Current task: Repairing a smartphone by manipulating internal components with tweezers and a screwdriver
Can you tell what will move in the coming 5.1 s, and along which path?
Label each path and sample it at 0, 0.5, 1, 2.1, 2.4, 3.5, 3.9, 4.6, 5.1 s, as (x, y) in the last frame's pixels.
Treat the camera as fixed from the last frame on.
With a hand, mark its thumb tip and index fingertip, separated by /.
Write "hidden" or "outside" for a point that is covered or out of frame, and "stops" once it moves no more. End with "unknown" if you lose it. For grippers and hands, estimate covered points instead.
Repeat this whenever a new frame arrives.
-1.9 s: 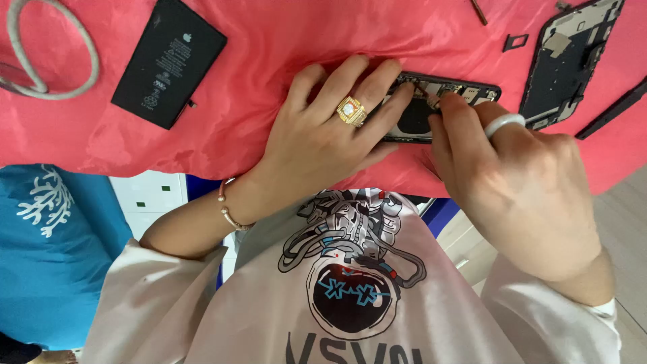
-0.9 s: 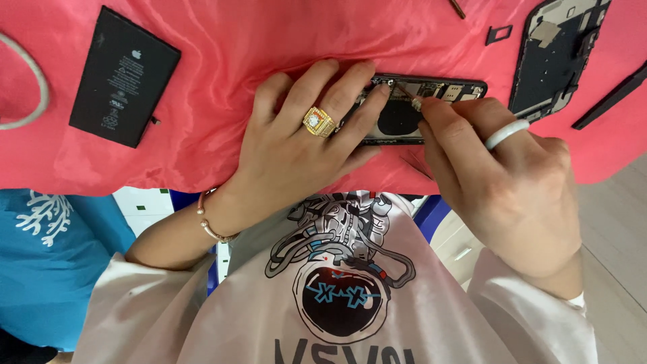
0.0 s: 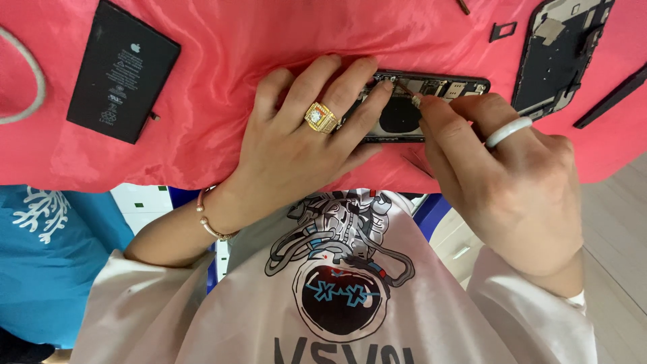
black precision screwdriver: (420, 104) (416, 104) (411, 102) (411, 100) (411, 100) (410, 99) (411, 101) (410, 101) (434, 111)
opened smartphone body: (399, 107) (398, 107) (394, 107) (388, 107) (387, 106) (389, 106) (387, 106) (385, 108) (395, 107)
right hand: (434, 115)/(431, 102) (433, 115)/(428, 103) (443, 115)/(432, 100) (450, 107)/(441, 112) (449, 103)/(444, 115) (436, 109)/(426, 97) (420, 105)/(435, 98) (451, 108)/(447, 137) (440, 112)/(444, 97)

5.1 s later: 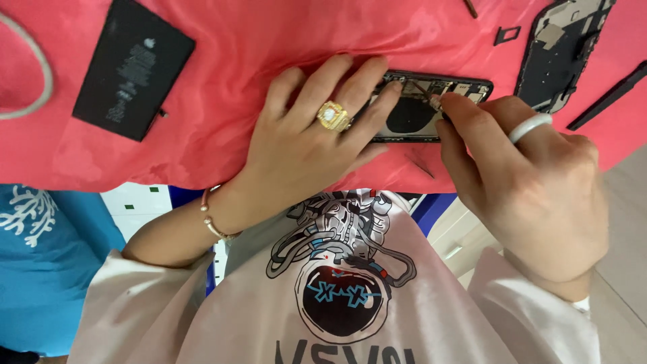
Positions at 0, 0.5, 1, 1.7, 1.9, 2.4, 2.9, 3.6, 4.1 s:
black precision screwdriver: (444, 111) (478, 129) (523, 118) (497, 108) (497, 110) (493, 111) (486, 119) (469, 131) (467, 122)
opened smartphone body: (406, 107) (417, 104) (444, 90) (455, 72) (456, 73) (457, 72) (453, 75) (446, 81) (439, 86)
left hand: (393, 118)/(390, 87) (370, 139)/(400, 65) (422, 123)/(412, 56) (411, 46)/(414, 50) (406, 46)/(414, 57) (415, 42)/(416, 55) (417, 44)/(416, 55) (417, 50)/(421, 64) (413, 57)/(419, 61)
right hand: (449, 113)/(453, 98) (483, 123)/(468, 114) (499, 116)/(509, 99) (500, 94)/(499, 103) (497, 93)/(494, 102) (488, 94)/(489, 101) (471, 96)/(479, 92) (464, 98)/(473, 101) (449, 104)/(461, 91)

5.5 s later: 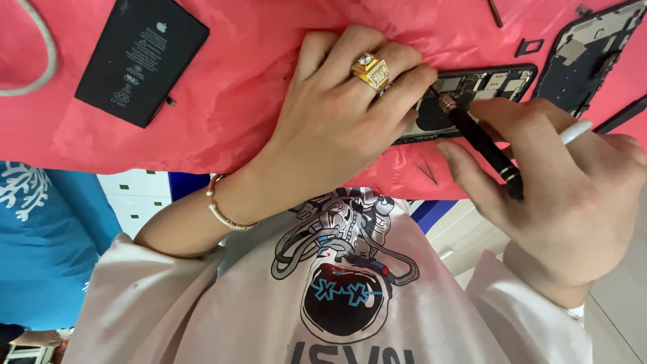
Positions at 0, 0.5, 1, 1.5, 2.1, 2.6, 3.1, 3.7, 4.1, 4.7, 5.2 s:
opened smartphone body: (437, 105) (431, 104) (432, 103) (433, 105) (431, 104) (430, 104) (428, 104) stops
left hand: (411, 87)/(424, 74) (413, 61)/(416, 78) (417, 63)/(419, 78) (414, 61)/(418, 82) (419, 67)/(419, 78) (420, 67)/(417, 79) (415, 64)/(413, 78) (416, 67)/(415, 76) (413, 68)/(413, 78) (414, 66)/(414, 76) (411, 65)/(408, 80)
right hand: (452, 127)/(481, 112) (463, 122)/(475, 113) (466, 120)/(474, 117) (460, 122)/(476, 115) (455, 125)/(483, 111) (462, 121)/(475, 112) (455, 116)/(466, 110) (456, 118)/(470, 107) (444, 124)/(467, 105) (450, 115)/(477, 111) (464, 115)/(471, 114)

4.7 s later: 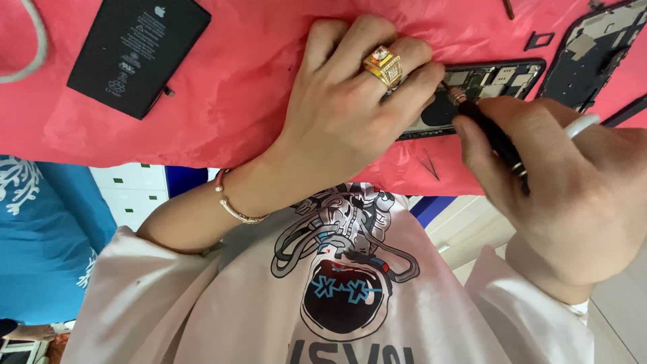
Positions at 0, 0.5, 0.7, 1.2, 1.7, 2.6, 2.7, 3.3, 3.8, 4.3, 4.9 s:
black precision screwdriver: (487, 127) (494, 131) (497, 131) (491, 131) (490, 127) (485, 125) (485, 122) (486, 112) (494, 113) (495, 110) (495, 105)
left hand: (431, 60)/(431, 71) (429, 58)/(425, 74) (434, 58)/(433, 70) (433, 59)/(430, 69) (433, 62)/(430, 72) (423, 124)/(427, 64) (424, 109)/(422, 64) (387, 85)/(418, 69) (390, 132)/(422, 75) (393, 144)/(423, 75) (394, 144)/(425, 70)
right hand: (464, 112)/(491, 108) (479, 112)/(486, 111) (482, 114)/(488, 105) (475, 112)/(481, 103) (468, 111)/(488, 100) (465, 104)/(477, 92) (462, 105)/(485, 95) (460, 98)/(505, 106) (462, 102)/(517, 98) (471, 99)/(512, 87) (457, 88)/(529, 119)

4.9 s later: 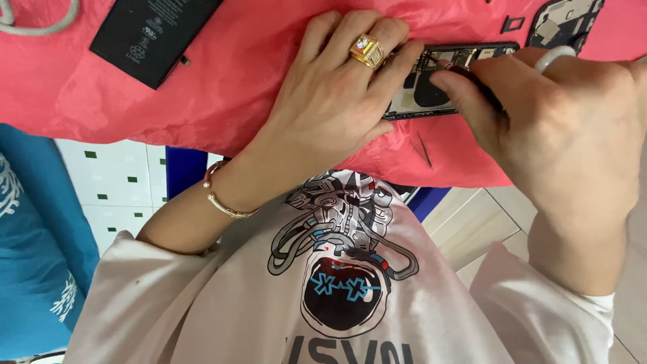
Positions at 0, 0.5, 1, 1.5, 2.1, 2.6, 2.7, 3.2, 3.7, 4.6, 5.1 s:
black precision screwdriver: (471, 80) (465, 76) (470, 80) (472, 79) (467, 77) (469, 77) (469, 78) (469, 80) (468, 80) (506, 96) (479, 133)
opened smartphone body: (430, 81) (429, 81) (430, 82) (429, 81) (428, 81) (427, 81) (428, 80) (427, 81) (426, 82) (451, 82) (487, 68)
left hand: (386, 121)/(411, 43) (385, 124)/(409, 46) (387, 122)/(407, 46) (386, 124)/(407, 46) (386, 123)/(408, 44) (384, 125)/(405, 47) (389, 110)/(405, 46) (386, 105)/(404, 47) (384, 107)/(404, 44) (402, 135)/(440, 46) (457, 114)/(492, 21)
right hand: (438, 67)/(499, 90) (451, 65)/(498, 90) (459, 69)/(464, 63) (459, 69)/(485, 75) (454, 57)/(498, 93) (449, 77)/(469, 62) (456, 71)/(476, 67) (457, 69)/(470, 69) (454, 66)/(480, 77) (509, 97)/(531, 84) (514, 146)/(530, 136)

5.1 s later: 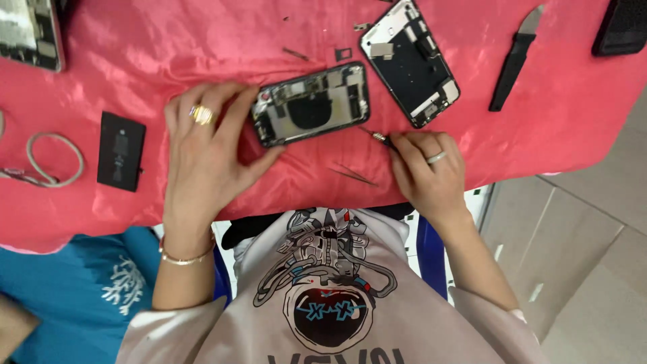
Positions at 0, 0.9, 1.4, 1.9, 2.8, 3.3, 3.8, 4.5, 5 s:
metal tweezers: (355, 175) (395, 138) (419, 117) (418, 106) (416, 105) (402, 124) (331, 117) (329, 116) (340, 120)
left hand: (283, 145)/(253, 88) (306, 134)/(286, 73) (303, 132)/(275, 74) (298, 134)/(259, 79) (290, 125)/(259, 84) (292, 132)/(255, 77) (267, 126)/(246, 83) (260, 121)/(242, 81) (261, 121)/(243, 80)
right hand: (394, 147)/(396, 134) (372, 180)/(376, 167) (441, 107)/(449, 95) (441, 84)/(443, 82) (435, 80)/(438, 78) (400, 103)/(405, 102) (305, 102)/(306, 105) (299, 99)/(300, 104) (313, 105)/(313, 103)

